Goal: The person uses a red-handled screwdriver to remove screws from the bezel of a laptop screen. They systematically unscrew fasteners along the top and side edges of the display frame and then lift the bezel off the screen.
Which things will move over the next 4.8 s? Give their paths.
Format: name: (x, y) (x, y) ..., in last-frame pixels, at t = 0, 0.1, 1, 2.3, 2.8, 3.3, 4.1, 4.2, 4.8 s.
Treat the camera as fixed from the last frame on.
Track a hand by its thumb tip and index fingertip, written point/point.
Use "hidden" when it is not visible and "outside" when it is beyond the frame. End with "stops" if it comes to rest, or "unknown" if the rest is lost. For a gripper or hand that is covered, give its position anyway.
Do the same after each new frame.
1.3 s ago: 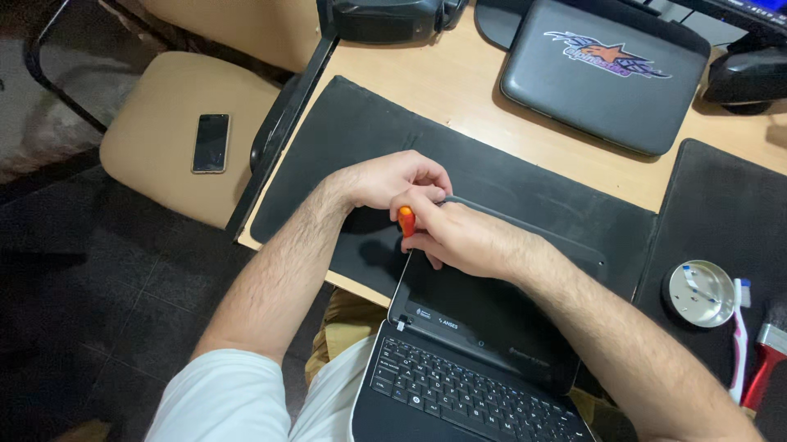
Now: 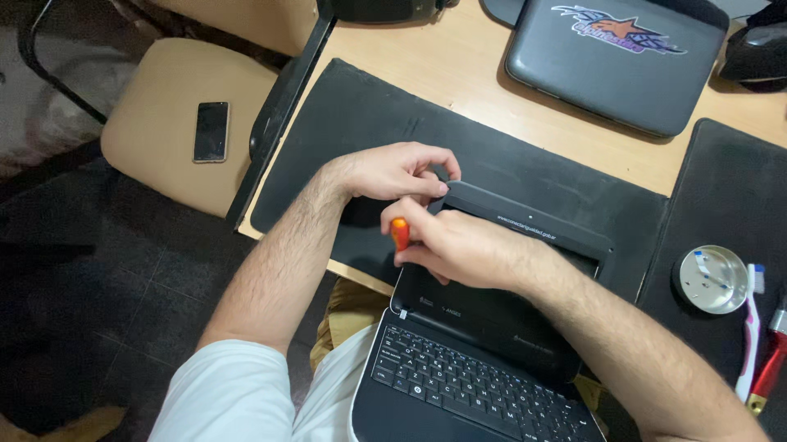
red-orange handled screwdriver: (401, 236) (394, 245) (505, 243) (679, 380) (668, 391) (685, 371) (487, 264) (480, 265) (518, 281)
black laptop screen bezel: (498, 286) (497, 289) (501, 275) (508, 276) stops
left hand: (444, 188)/(457, 187) (445, 187)/(457, 184) (456, 204)/(456, 193) (591, 260)/(598, 230) (588, 259)/(602, 229) (527, 235)/(548, 194) (495, 205)/(497, 200) stops
right hand: (402, 255)/(394, 233) (398, 260)/(386, 241) (482, 269)/(483, 226) (601, 362)/(656, 369) (604, 378)/(645, 381) (620, 368)/(658, 354) (466, 279)/(491, 241) (458, 283)/(481, 241) (499, 299)/(506, 250)

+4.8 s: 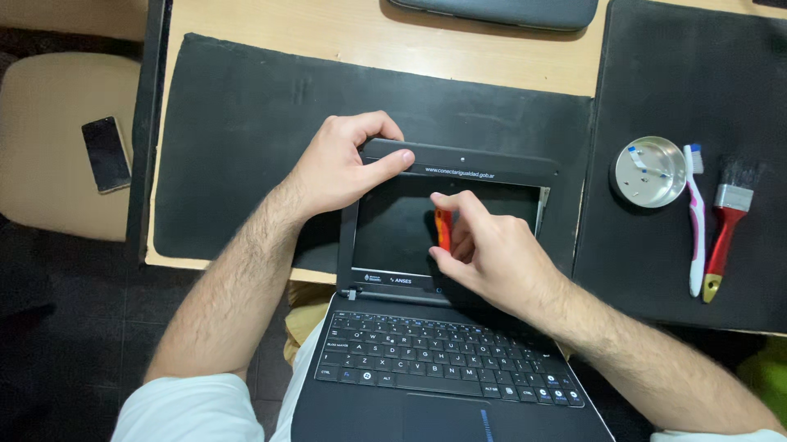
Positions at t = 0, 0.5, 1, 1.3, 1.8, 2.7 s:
red-orange handled screwdriver: (444, 236) (488, 243) (600, 226) (606, 222) stops
black laptop screen bezel: (446, 230) (451, 228) (449, 227) (449, 229) (460, 200) (397, 187)
left hand: (404, 157)/(403, 155) (405, 160)/(404, 155) (352, 213)/(363, 189) (344, 238)/(357, 211) (350, 232)/(349, 180) (322, 247)/(300, 215)
right hand: (440, 255)/(435, 202) (481, 259)/(492, 206) (584, 240)/(602, 206) (540, 273)/(557, 243) (549, 274)/(568, 240) (518, 229)/(520, 185)

